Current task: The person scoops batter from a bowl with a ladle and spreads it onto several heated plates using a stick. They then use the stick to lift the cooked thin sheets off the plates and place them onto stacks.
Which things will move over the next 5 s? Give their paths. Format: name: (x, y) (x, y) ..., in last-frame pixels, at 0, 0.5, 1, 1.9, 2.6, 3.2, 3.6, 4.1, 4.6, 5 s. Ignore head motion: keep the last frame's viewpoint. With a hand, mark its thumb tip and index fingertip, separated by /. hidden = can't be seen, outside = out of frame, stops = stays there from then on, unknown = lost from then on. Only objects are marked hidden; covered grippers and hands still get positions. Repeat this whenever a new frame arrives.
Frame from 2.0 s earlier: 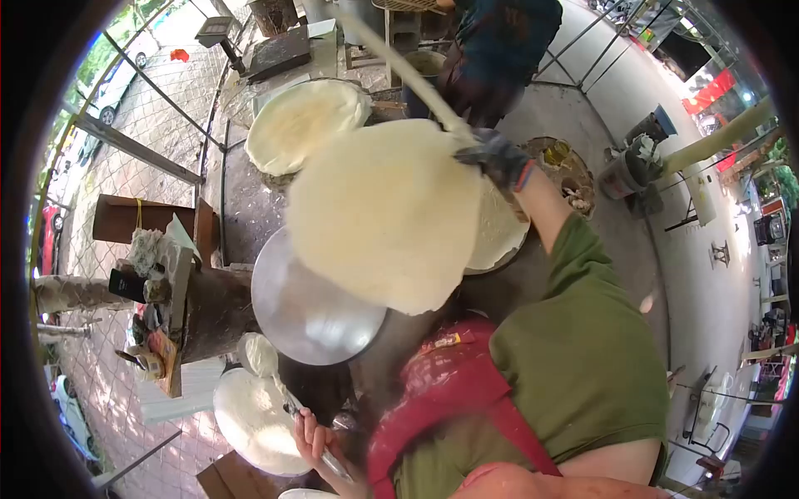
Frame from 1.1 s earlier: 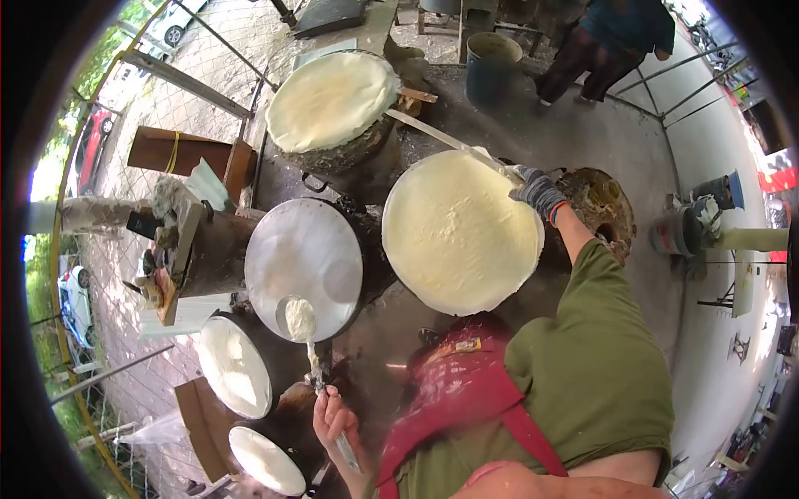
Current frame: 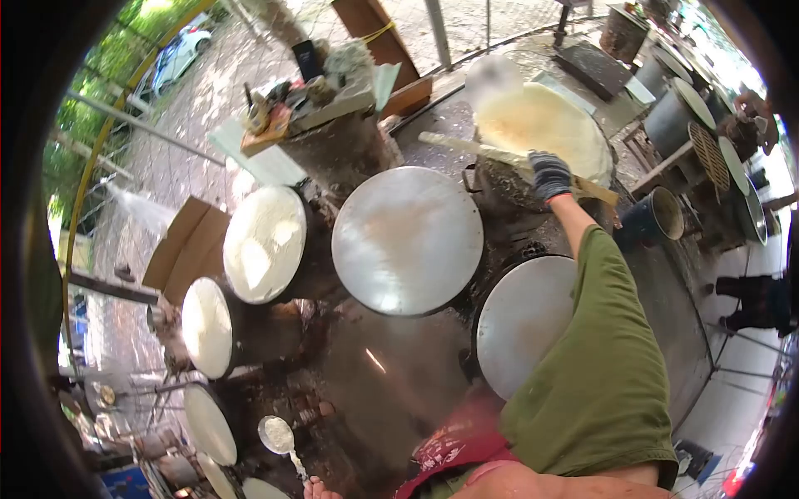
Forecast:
metal ladle: (298, 467) outside outside outside outside (565, 442) (581, 354) (509, 320) (471, 352) (474, 367)
long wooden spreading stick: (506, 157) (470, 236) outside outside outside (609, 410) (604, 372) (584, 358) (568, 347) (571, 346)
left hand: (302, 476)/(313, 470) outside outside outside outside (554, 451)/(560, 458) (585, 366)/(577, 363) (511, 352)/(505, 349) (475, 381)/(472, 385) (479, 395)/(477, 400)
right hand: (539, 165)/(534, 155) (488, 270)/(488, 246) outside outside outside (594, 450)/(601, 442) (595, 405)/(599, 398) (574, 388)/(568, 389) (568, 386)/(571, 375) (581, 380)/(582, 372)

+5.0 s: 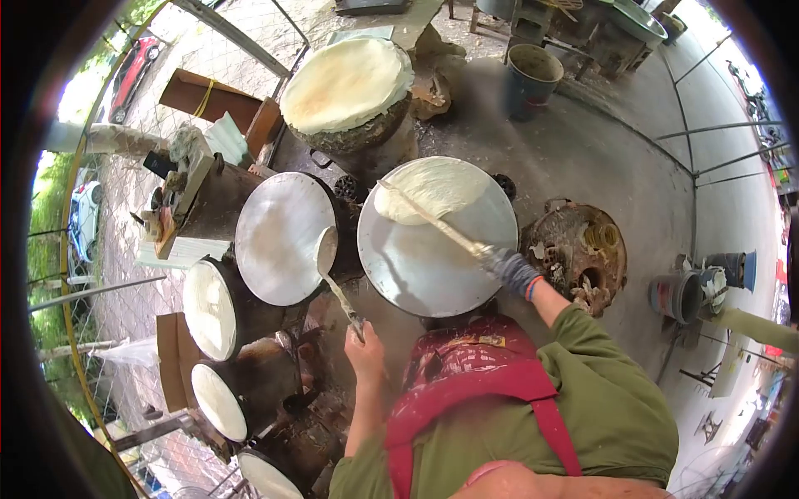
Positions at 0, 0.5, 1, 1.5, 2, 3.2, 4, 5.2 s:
metal ladle: (345, 303) (350, 318) (354, 325) (350, 297) (388, 336) (331, 392) (394, 384) (424, 271)
long wooden spreading stick: (452, 233) (472, 196) (450, 230) (465, 250) (466, 274) (471, 281) (513, 247) (522, 255)
left hand: (366, 325)/(370, 329) (373, 335)/(376, 339) (380, 342)/(382, 347) (368, 316)/(367, 321) (391, 367)/(384, 365) (354, 408)/(355, 412) (417, 397)/(419, 402) (439, 286)/(438, 294)
right hand: (485, 258)/(485, 251) (498, 239)/(494, 234) (490, 239)/(485, 240) (498, 242)/(490, 240) (510, 276)/(500, 271) (476, 315)/(480, 319) (528, 268)/(531, 265) (538, 281)/(536, 288)

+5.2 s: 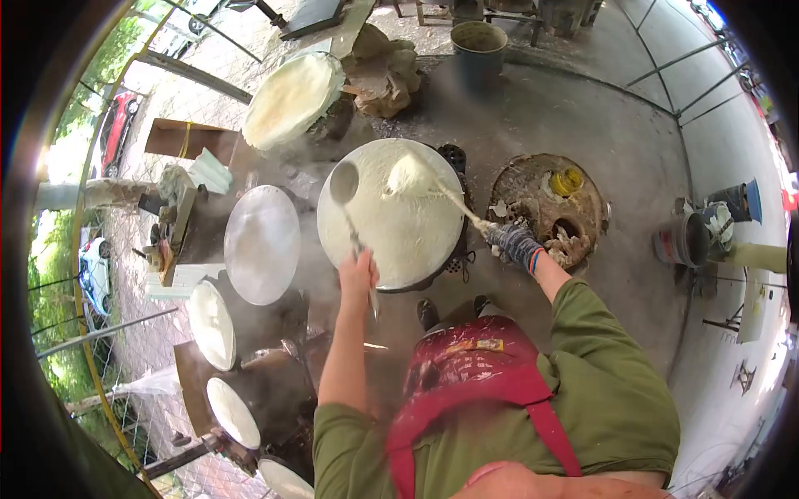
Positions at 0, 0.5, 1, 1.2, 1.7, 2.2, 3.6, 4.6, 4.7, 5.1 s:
metal ladle: (353, 237) (371, 250) (314, 263) (254, 264) (236, 242) (197, 289) (216, 333) (232, 322) (237, 328) (207, 344)
long wooden spreading stick: (464, 210) (436, 249) (433, 253) (436, 240) (269, 239) (266, 236) (253, 216) (268, 258) (267, 265) (242, 302)
left hand: (370, 249)/(371, 256) (381, 251)/(386, 258) (306, 279)/(314, 273) (254, 276)/(262, 269) (240, 246)/(242, 249) (210, 297)/(212, 297) (228, 340)/(229, 341) (237, 337)/(234, 340) (241, 344)/(240, 347) (215, 357)/(217, 357)
right hand: (486, 232)/(489, 241) (452, 272)/(455, 281) (456, 269)/(455, 275) (444, 277)/(444, 267) (279, 259)/(288, 250) (275, 250)/(281, 255) (272, 220)/(277, 218) (284, 244)/(289, 243) (281, 254)/(285, 252) (246, 313)/(252, 315)

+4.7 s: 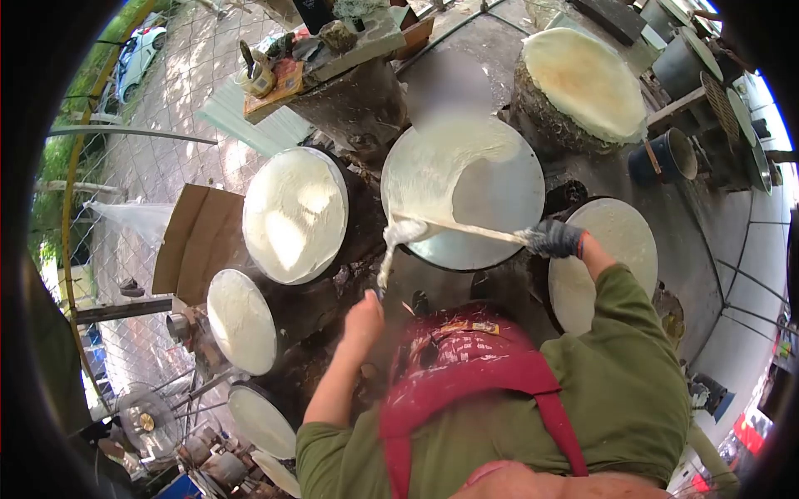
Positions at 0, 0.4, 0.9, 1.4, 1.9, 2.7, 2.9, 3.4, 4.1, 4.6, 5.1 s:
metal ladle: (383, 274) (327, 277) (303, 306) (348, 321) (374, 314) (387, 309) (385, 317) (445, 190) (433, 268) (382, 314) (238, 428)
long wooden spreading stick: (484, 232) (408, 242) (434, 266) (495, 259) (524, 220) (518, 244) (522, 245) (517, 255) (523, 255) (476, 271) (333, 319)
left hand: (381, 302)/(372, 301) (335, 306)/(334, 305) (317, 330)/(319, 335) (371, 344)/(370, 349) (392, 335)/(394, 339) (407, 335)/(410, 341) (405, 338)/(408, 346) (452, 201)/(447, 211) (444, 276)/(446, 281) (377, 332)/(395, 337) (245, 436)/(248, 434)
right hand: (528, 246)/(521, 240) (410, 263)/(406, 264) (437, 287)/(446, 283) (509, 288)/(516, 287) (532, 239)/(541, 232) (531, 262)/(527, 269) (534, 263)/(528, 280) (534, 277)/(529, 289) (519, 285)/(519, 291) (496, 299)/(498, 294) (372, 353)/(367, 333)

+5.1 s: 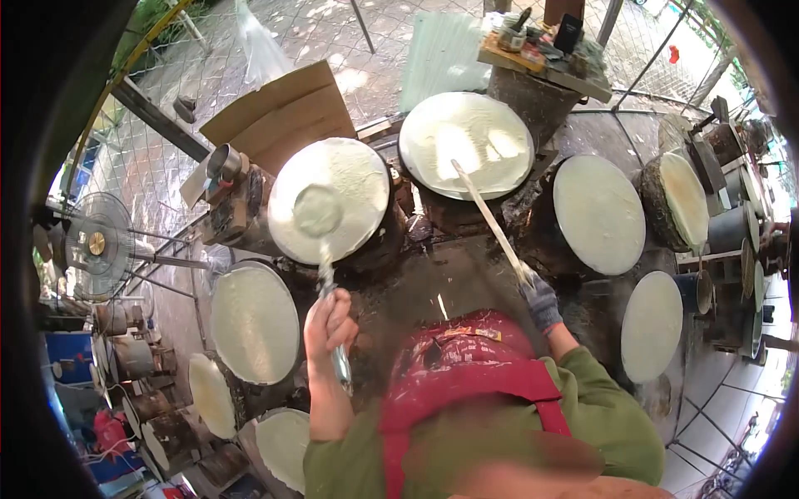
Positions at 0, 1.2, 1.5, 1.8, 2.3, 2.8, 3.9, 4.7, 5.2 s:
metal ladle: (327, 281) (329, 442) (338, 491) outside outside outside outside outside outside
long wooden spreading stick: (499, 237) (417, 89) (337, 89) (199, 394) outside outside (201, 364) (361, 475) (440, 490)
thin round pale sheet: (466, 145) (473, 137) (436, 131) (234, 381) (302, 472) (299, 468) (213, 400) stops
left hand: (327, 299)/(344, 296) (340, 457)/(337, 446) outside/(350, 490) outside outside outside outside outside outside
right hand: (521, 284)/(525, 265) (429, 101)/(426, 100) (367, 100)/(361, 94) (227, 386)/(210, 377) outside outside (207, 373)/(206, 361) (388, 483)/(381, 476) (468, 480)/(460, 478)

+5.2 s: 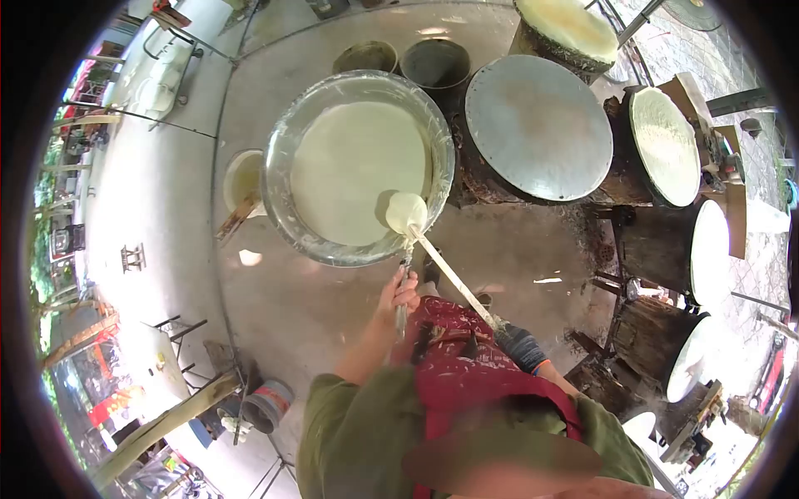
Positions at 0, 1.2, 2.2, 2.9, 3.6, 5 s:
metal ladle: (407, 259) (560, 105) (460, 84) (440, 137) (473, 162) (494, 175)
long wooden spreading stick: (464, 292) (615, 187) (585, 136) (578, 127) (579, 114) (579, 143)
left hand: (399, 268)/(412, 278) (560, 104)/(567, 119) (463, 115)/(462, 118) (460, 164)/(459, 171) (494, 176)/(496, 186) (496, 203)/(482, 205)
right hand: (499, 340)/(496, 327) (614, 239)/(618, 226) (597, 169)/(597, 168) (600, 157)/(596, 157) (603, 133)/(595, 134) (619, 151)/(609, 152)

